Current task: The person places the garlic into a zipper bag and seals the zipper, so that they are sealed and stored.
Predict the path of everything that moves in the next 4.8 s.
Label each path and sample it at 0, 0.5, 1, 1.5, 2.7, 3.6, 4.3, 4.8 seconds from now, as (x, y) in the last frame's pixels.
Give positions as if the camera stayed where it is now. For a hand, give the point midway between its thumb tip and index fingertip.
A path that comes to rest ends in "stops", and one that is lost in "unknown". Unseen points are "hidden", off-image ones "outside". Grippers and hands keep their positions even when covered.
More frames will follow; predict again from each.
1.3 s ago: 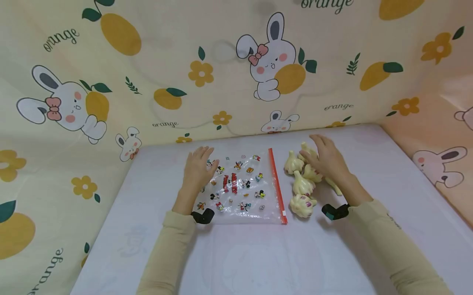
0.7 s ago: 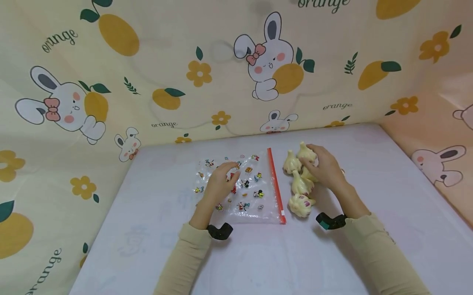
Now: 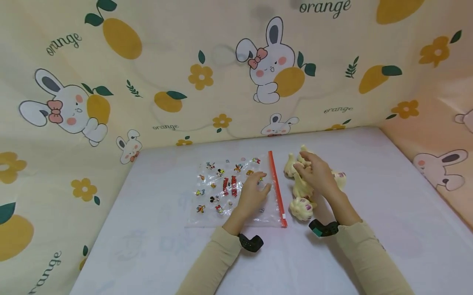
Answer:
clear cartoon-printed zipper bag with red zip: (236, 189) (236, 189) (235, 189) (232, 187) (235, 183) (245, 181) stops
left hand: (273, 179) (281, 182) (277, 181) (270, 174) (268, 164) (258, 163) (246, 155) (245, 154)
right hand: (302, 159) (300, 159) (297, 160) (289, 163) (282, 172) (286, 169) (288, 168) (287, 164)

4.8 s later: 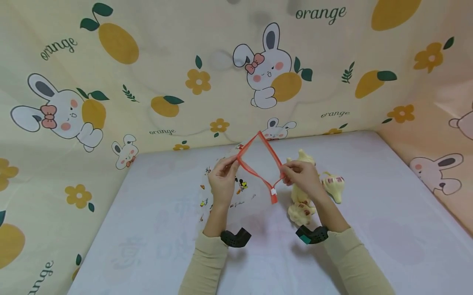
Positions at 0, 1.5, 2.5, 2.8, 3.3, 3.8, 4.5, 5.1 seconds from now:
garlic bulb with purple marks: (334, 186) (334, 186) (333, 184) (334, 184) (334, 178) (325, 166) (309, 158) (293, 154)
right hand: (285, 169) (342, 169) (337, 181) (338, 180) (340, 174) (333, 165) (317, 155) (301, 154)

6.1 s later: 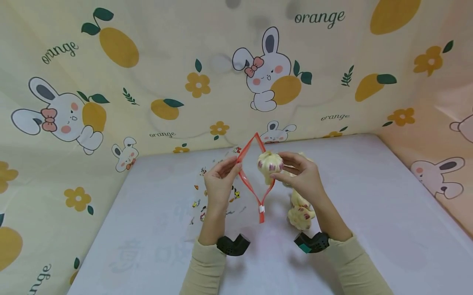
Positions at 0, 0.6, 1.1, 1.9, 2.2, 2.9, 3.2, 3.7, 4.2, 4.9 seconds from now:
garlic bulb with purple marks: (270, 164) (267, 167) (251, 179) (225, 200) stops
left hand: (243, 161) (246, 163) (246, 164) (238, 168) (232, 170) (235, 162) stops
right hand: (279, 165) (276, 167) (282, 166) (286, 176) (287, 175) (296, 168) (301, 174) (302, 182) (313, 164) (312, 160)

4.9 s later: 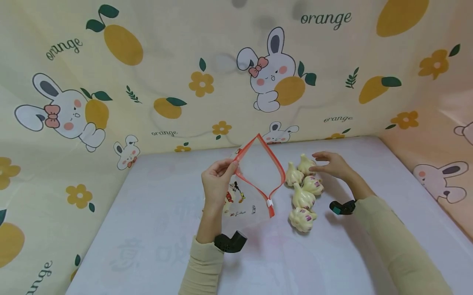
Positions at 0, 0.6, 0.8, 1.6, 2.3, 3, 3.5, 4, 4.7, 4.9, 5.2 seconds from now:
cream garlic bulb: (307, 166) (306, 165) (306, 165) (307, 165) (310, 159) (309, 155) (306, 157) (299, 158) (297, 156) stops
right hand: (314, 162) (312, 164) (311, 165) (311, 165) (315, 158) (315, 156) (312, 157) (306, 159) (304, 158) stops

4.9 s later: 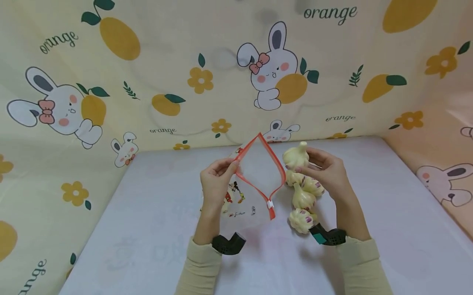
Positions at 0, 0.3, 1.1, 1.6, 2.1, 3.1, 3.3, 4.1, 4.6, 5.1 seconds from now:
cream garlic bulb: (296, 157) (296, 156) (283, 164) (278, 167) (277, 168) (235, 195) stops
right hand: (303, 158) (303, 159) (292, 165) (285, 168) (283, 168) (293, 168) (301, 168) (317, 171) (321, 172) (321, 173)

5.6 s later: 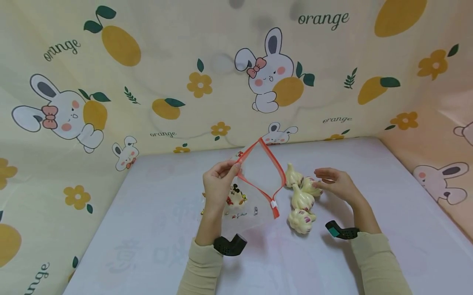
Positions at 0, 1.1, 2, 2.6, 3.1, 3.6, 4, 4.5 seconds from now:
garlic bulb with purple marks: (312, 187) (312, 186) (311, 184) (313, 176) (312, 170) (307, 165) (303, 165) (304, 162)
right hand: (318, 177) (315, 183) (317, 180) (318, 174) (317, 168) (312, 163) (307, 162) (309, 160)

